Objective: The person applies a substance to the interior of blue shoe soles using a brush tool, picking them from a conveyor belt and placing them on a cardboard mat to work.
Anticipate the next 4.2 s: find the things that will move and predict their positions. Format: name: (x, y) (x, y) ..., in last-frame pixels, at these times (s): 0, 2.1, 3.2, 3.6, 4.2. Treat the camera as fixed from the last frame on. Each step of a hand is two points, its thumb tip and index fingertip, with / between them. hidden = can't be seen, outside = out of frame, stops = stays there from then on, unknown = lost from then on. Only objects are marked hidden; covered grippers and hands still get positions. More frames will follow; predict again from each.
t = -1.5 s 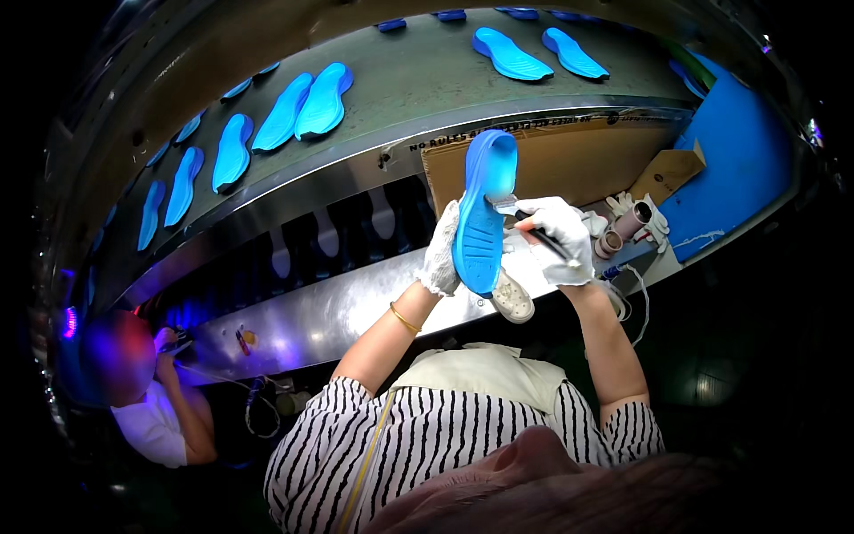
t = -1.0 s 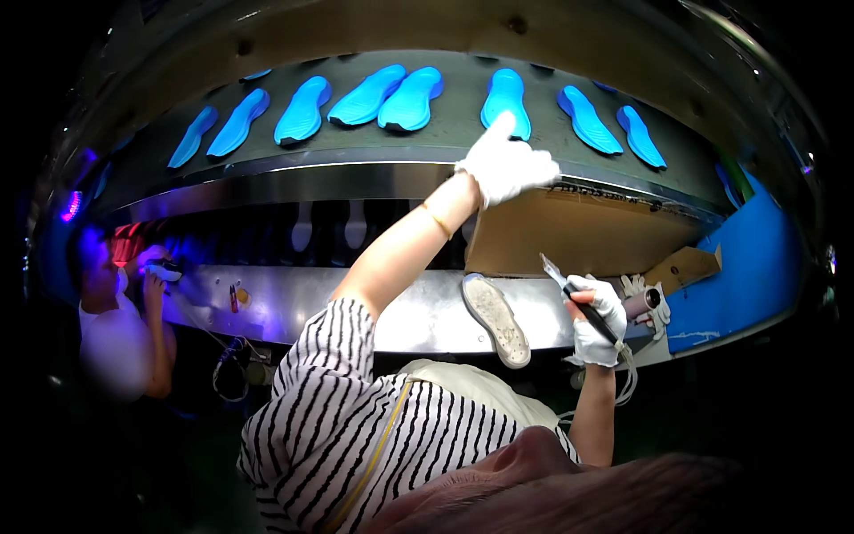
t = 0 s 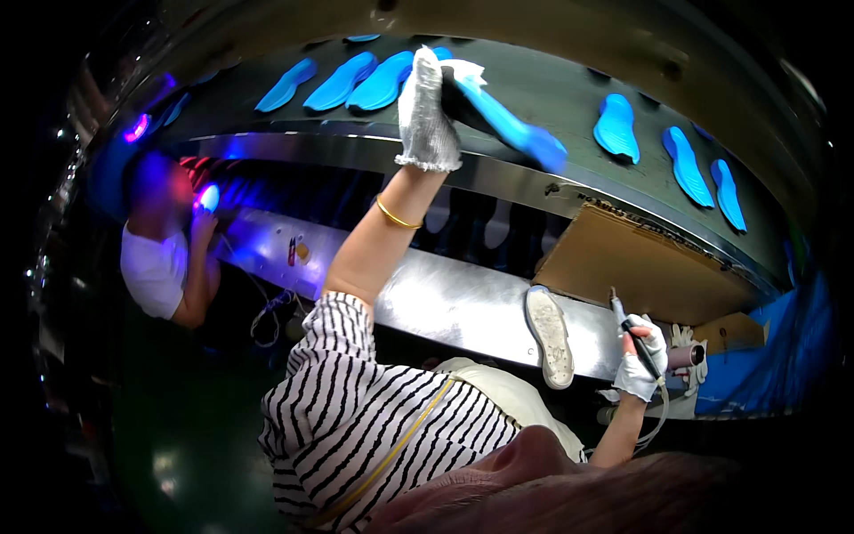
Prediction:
glue brush with hose: (634, 336) (567, 353) (568, 353) (573, 355) (608, 344)
blue shoe sole: (504, 123) (543, 287) (575, 294) (557, 295) (519, 263)
left hand: (416, 58)/(471, 77) (500, 254)/(575, 285) (583, 269)/(588, 282) (587, 265)/(577, 283) (512, 209)/(559, 243)
right hand: (622, 334)/(634, 329) (552, 352)/(559, 347) (552, 358)/(557, 354) (555, 359)/(558, 354) (589, 343)/(599, 337)

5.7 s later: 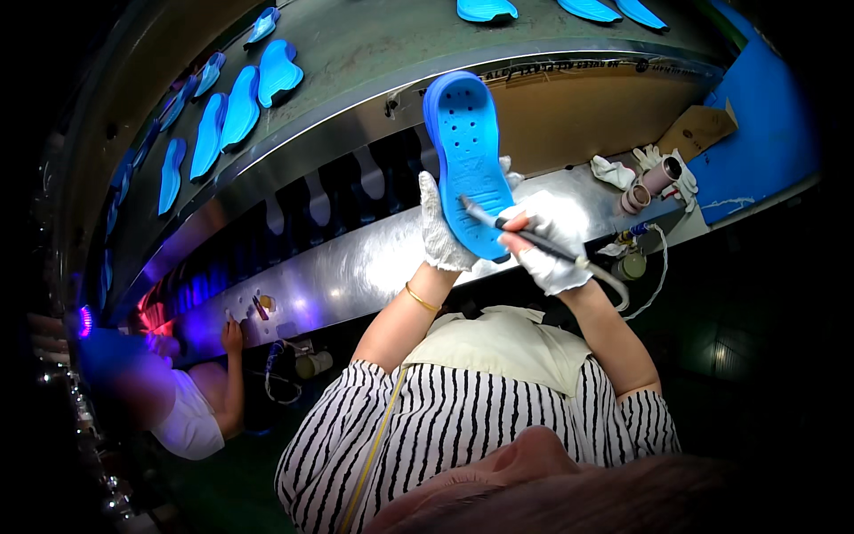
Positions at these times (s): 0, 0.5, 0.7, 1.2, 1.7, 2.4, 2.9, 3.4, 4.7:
glue brush with hose: (520, 234) (524, 235) (524, 240) (531, 235) (536, 231) (539, 223) (565, 208) (547, 197) (582, 184)
blue shoe sole: (470, 163) (455, 141) (463, 137) (480, 143) (488, 139) (525, 194) (516, 167) (508, 163) (406, 12)
left hand: (411, 175)/(484, 150) (400, 159)/(475, 132) (404, 146)/(482, 131) (420, 135)/(500, 138) (430, 122)/(498, 131) (509, 154)/(521, 177) (477, 137)/(519, 158) (462, 153)/(514, 153) (424, 38)/(445, 33)
right hand: (506, 240)/(512, 231) (505, 244)/(509, 235) (507, 247)/(509, 238) (516, 241)/(518, 233) (517, 242)/(523, 230) (525, 241)/(524, 230) (549, 219)/(553, 212) (524, 201)/(527, 193) (563, 188)/(567, 176)

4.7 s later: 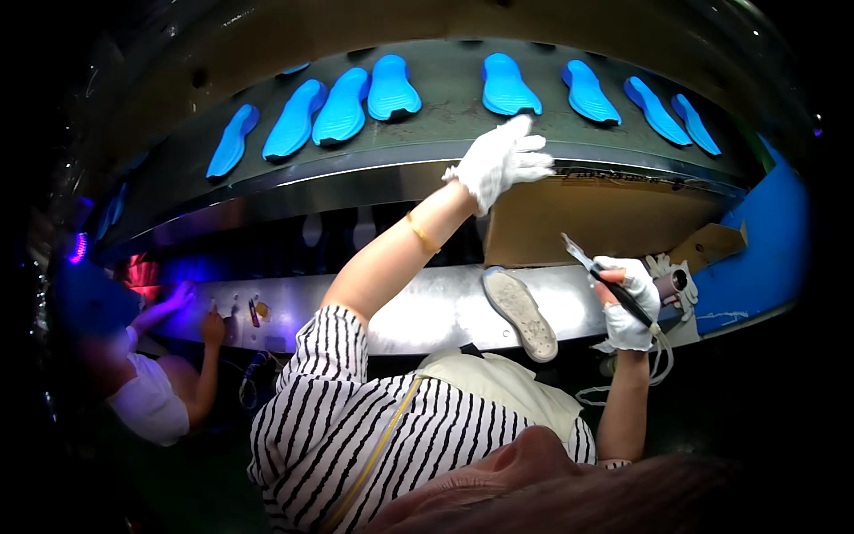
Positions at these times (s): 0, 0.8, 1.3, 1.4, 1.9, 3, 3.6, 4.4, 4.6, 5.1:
glue brush with hose: (611, 284) (573, 288) (607, 286) (597, 290) (545, 276) (530, 331) (540, 314) (544, 321) (537, 321) (549, 318)
blue shoe sole: (392, 88) (392, 88) (416, 189) (432, 267) (493, 315) (486, 316) (455, 252) (511, 256) (525, 251) (516, 266)
left hand: (515, 119)/(529, 118) (415, 128)/(412, 104) (311, 129)/(349, 155) (363, 156)/(387, 207) (447, 254)/(504, 257) (453, 289)/(497, 289) (393, 251)/(494, 229) (463, 245)/(531, 233) (502, 227)/(531, 234) (533, 227)/(532, 235)
right hand: (594, 284)/(601, 275) (555, 289)/(564, 277) (596, 291)/(607, 278) (587, 294)/(599, 282) (526, 275)/(540, 269) (519, 338)/(526, 331) (527, 322)/(532, 315) (536, 338)/(538, 325) (521, 333)/(523, 326) (534, 328)/(534, 322)

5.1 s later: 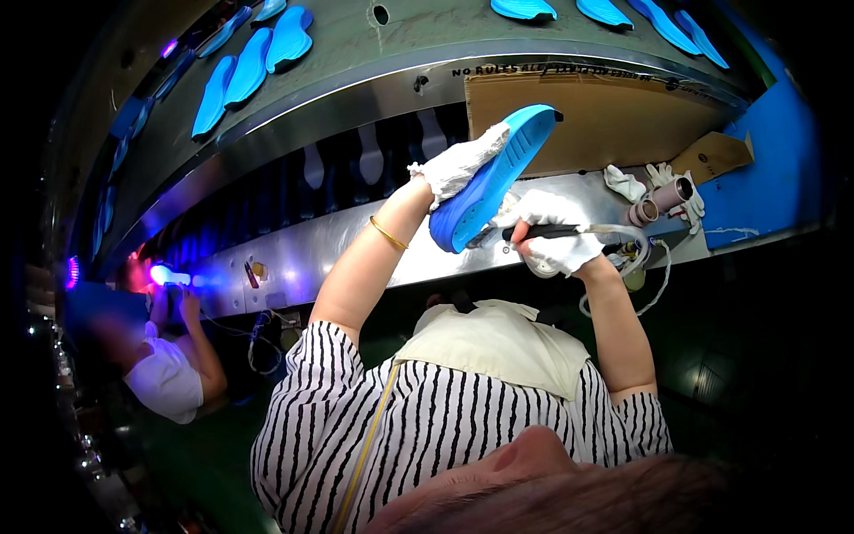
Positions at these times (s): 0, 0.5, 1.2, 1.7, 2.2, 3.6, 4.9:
glue brush with hose: (536, 232) (581, 209) (546, 218) (518, 259) (530, 260) (535, 253) (582, 238)
blue shoe sole: (494, 178) (454, 137) (500, 211) (475, 181) (490, 151) (512, 136) (550, 196)
left hand: (506, 132)/(511, 142) (385, 102)/(459, 100) (456, 170)/(513, 172) (429, 156)/(490, 153) (427, 160)/(507, 146) (445, 119)/(526, 133) (530, 155)/(547, 181)
right hand: (520, 245)/(520, 238) (552, 216)/(559, 207) (523, 216)/(535, 196) (507, 256)/(511, 239) (513, 256)/(523, 248) (512, 264)/(515, 256) (561, 252)/(563, 243)

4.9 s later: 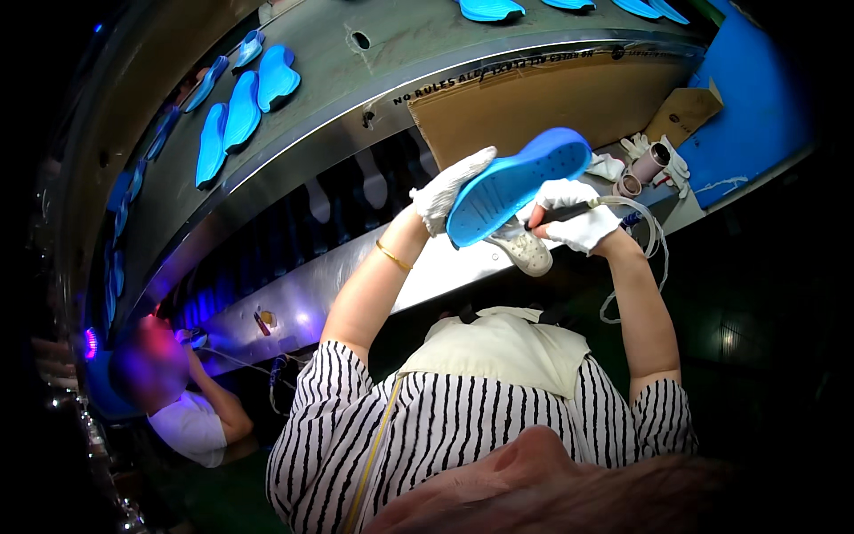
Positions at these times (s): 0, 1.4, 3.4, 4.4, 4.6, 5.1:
glue brush with hose: (554, 215) (550, 182) (561, 217) (585, 216) (556, 204) (554, 191)
blue shoe sole: (515, 184) (476, 174) (473, 157) (403, 13) stops
blue shoe sole: (278, 77) (278, 77) (278, 77) (278, 77) (278, 77) (258, 166)
left hand: (486, 150)/(510, 172) (437, 167)/(481, 167) (444, 114)/(488, 127) (439, 66)/(419, 29) (310, 86)/(296, 69) (175, 159)/(209, 153)
right hand: (536, 233)/(536, 224) (531, 193)/(533, 185) (566, 206)/(569, 208) (591, 202)/(591, 204) (559, 200)/(557, 193) (547, 197)/(555, 184)

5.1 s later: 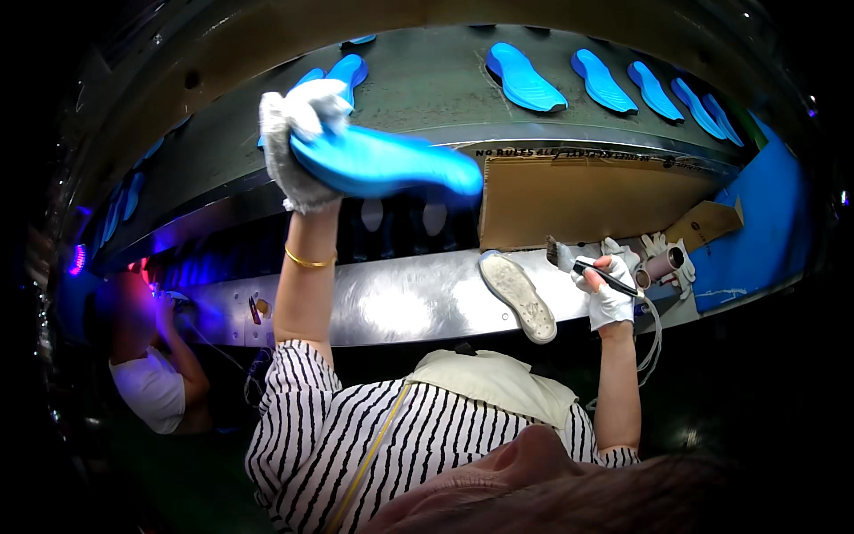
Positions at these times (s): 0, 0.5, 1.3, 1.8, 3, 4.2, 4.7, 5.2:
glue brush with hose: (592, 271) (565, 262) (522, 302) (537, 305) (535, 293) (568, 277) (563, 279) (530, 309)
blue shoe sole: (387, 163) (507, 294) (492, 288) (490, 270) (518, 236) (489, 258) (516, 268) (494, 241)
left hand: (279, 111)/(318, 123) (469, 229)/(524, 236) (459, 228)/(513, 239) (452, 250)/(507, 253) (507, 215)/(528, 222) (462, 217)/(507, 233) (486, 235)/(529, 243) (458, 218)/(510, 221)
right hand: (585, 275)/(594, 265) (548, 259)/(562, 252) (510, 305)/(520, 296) (528, 306)/(534, 299) (524, 308)/(525, 302) (551, 276)/(560, 267) (542, 275)/(551, 269) (515, 303)/(520, 293)

